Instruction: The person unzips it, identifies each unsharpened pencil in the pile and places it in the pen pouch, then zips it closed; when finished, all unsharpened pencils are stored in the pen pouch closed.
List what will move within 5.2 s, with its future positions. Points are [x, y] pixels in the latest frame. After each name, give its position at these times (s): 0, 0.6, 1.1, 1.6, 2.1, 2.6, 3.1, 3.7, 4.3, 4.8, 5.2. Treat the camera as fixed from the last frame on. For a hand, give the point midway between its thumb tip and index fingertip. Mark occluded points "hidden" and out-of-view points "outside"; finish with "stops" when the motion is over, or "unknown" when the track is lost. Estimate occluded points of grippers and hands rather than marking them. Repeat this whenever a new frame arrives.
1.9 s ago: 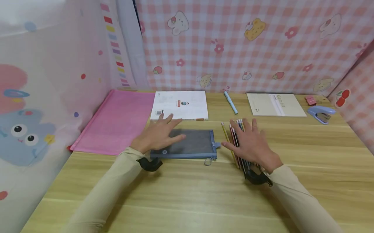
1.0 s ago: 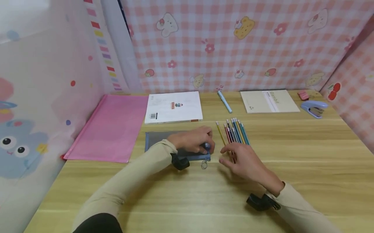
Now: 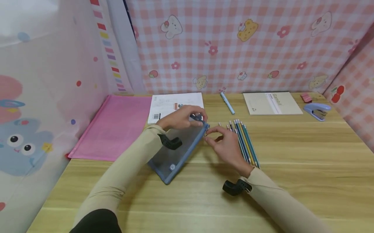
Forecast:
blue mesh pen pouch: [178, 149] [181, 150] [184, 147] [185, 141] [185, 138] [186, 140] [187, 142] [189, 142] [183, 143] stops
yellow pencil: [225, 137] [225, 137] [225, 137] [225, 137] [225, 137] [225, 137] [225, 137] [225, 137] [230, 144] [221, 134] [223, 144]
left hand: [203, 123] [200, 116] [197, 109] [193, 104] [188, 100] [186, 101] [187, 110] [186, 120] stops
right hand: [204, 134] [199, 130] [199, 133] [196, 145] [199, 161] [205, 166] [198, 166] [197, 170] [222, 140] [219, 140] [215, 135]

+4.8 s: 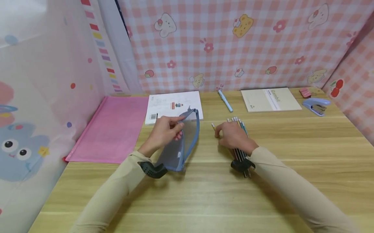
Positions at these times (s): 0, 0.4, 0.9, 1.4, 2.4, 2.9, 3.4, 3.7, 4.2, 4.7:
yellow pencil: [217, 133] [219, 143] [210, 131] [202, 125] hidden hidden hidden hidden hidden hidden
right hand: [217, 139] [212, 134] [208, 121] [202, 116] [191, 128] [219, 128] [228, 141] [229, 144] [226, 144] [222, 137]

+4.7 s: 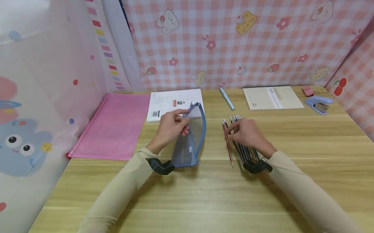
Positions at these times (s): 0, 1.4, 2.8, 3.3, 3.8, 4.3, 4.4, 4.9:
black pencil: [228, 138] [200, 120] hidden hidden hidden hidden hidden hidden
blue striped pencil: hidden [238, 138] [238, 138] [236, 141] [231, 140] [231, 139] [229, 137] [227, 123]
right hand: [224, 135] [198, 119] [233, 137] [231, 143] [226, 143] [225, 139] [225, 137] [224, 123]

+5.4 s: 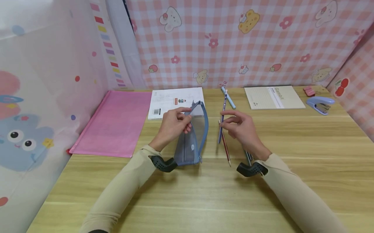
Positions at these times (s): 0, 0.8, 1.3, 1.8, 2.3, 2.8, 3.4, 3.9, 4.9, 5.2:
blue striped pencil: [223, 117] [204, 117] [201, 122] hidden hidden hidden hidden hidden hidden hidden
black and white striped pencil: hidden [245, 137] [245, 137] [245, 137] [245, 137] [245, 137] [240, 137] [238, 133] [207, 113] [205, 116]
right hand: [218, 118] [200, 120] [197, 131] [197, 131] [227, 125] [240, 138] [234, 139] [231, 130] [204, 113] [201, 118]

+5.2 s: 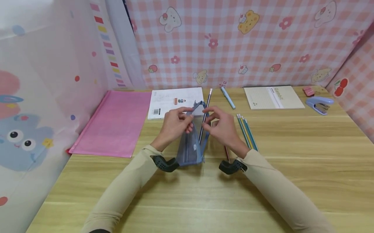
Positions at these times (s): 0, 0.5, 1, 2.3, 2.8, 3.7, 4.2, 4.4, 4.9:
black and white striped pencil: [205, 116] [201, 120] [208, 126] [203, 123] stops
yellow pencil: [248, 137] [248, 137] [248, 137] [248, 137] [248, 137] [248, 137] [247, 140] [247, 140] [241, 130]
teal pencil: [245, 135] [245, 135] [245, 135] [245, 135] [245, 135] [245, 135] [240, 136] stops
right hand: [201, 118] [198, 128] [220, 115] [207, 111] [216, 112] [244, 136] [239, 136] [239, 136] [236, 127]

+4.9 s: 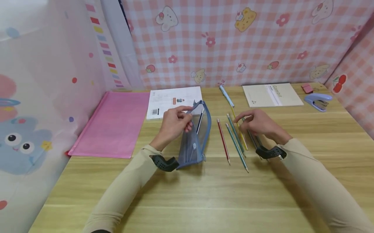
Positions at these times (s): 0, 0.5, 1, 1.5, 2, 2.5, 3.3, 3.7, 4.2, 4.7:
blue mesh pen pouch: [195, 137] [195, 137] [195, 137] [195, 136] [195, 137] [195, 136] [193, 134] [193, 132] [193, 126] [197, 127]
yellow pencil: [239, 128] [226, 110] [211, 110] [203, 115] [201, 120] [195, 120] [195, 120] hidden hidden hidden
left hand: [192, 112] [192, 112] [193, 111] [192, 110] [191, 110] [190, 110] [188, 109] [189, 121] [195, 147] [189, 148]
right hand: [234, 126] [222, 110] [207, 111] [199, 124] [199, 127] [206, 128] [203, 155] [200, 154] [198, 149] [197, 139]

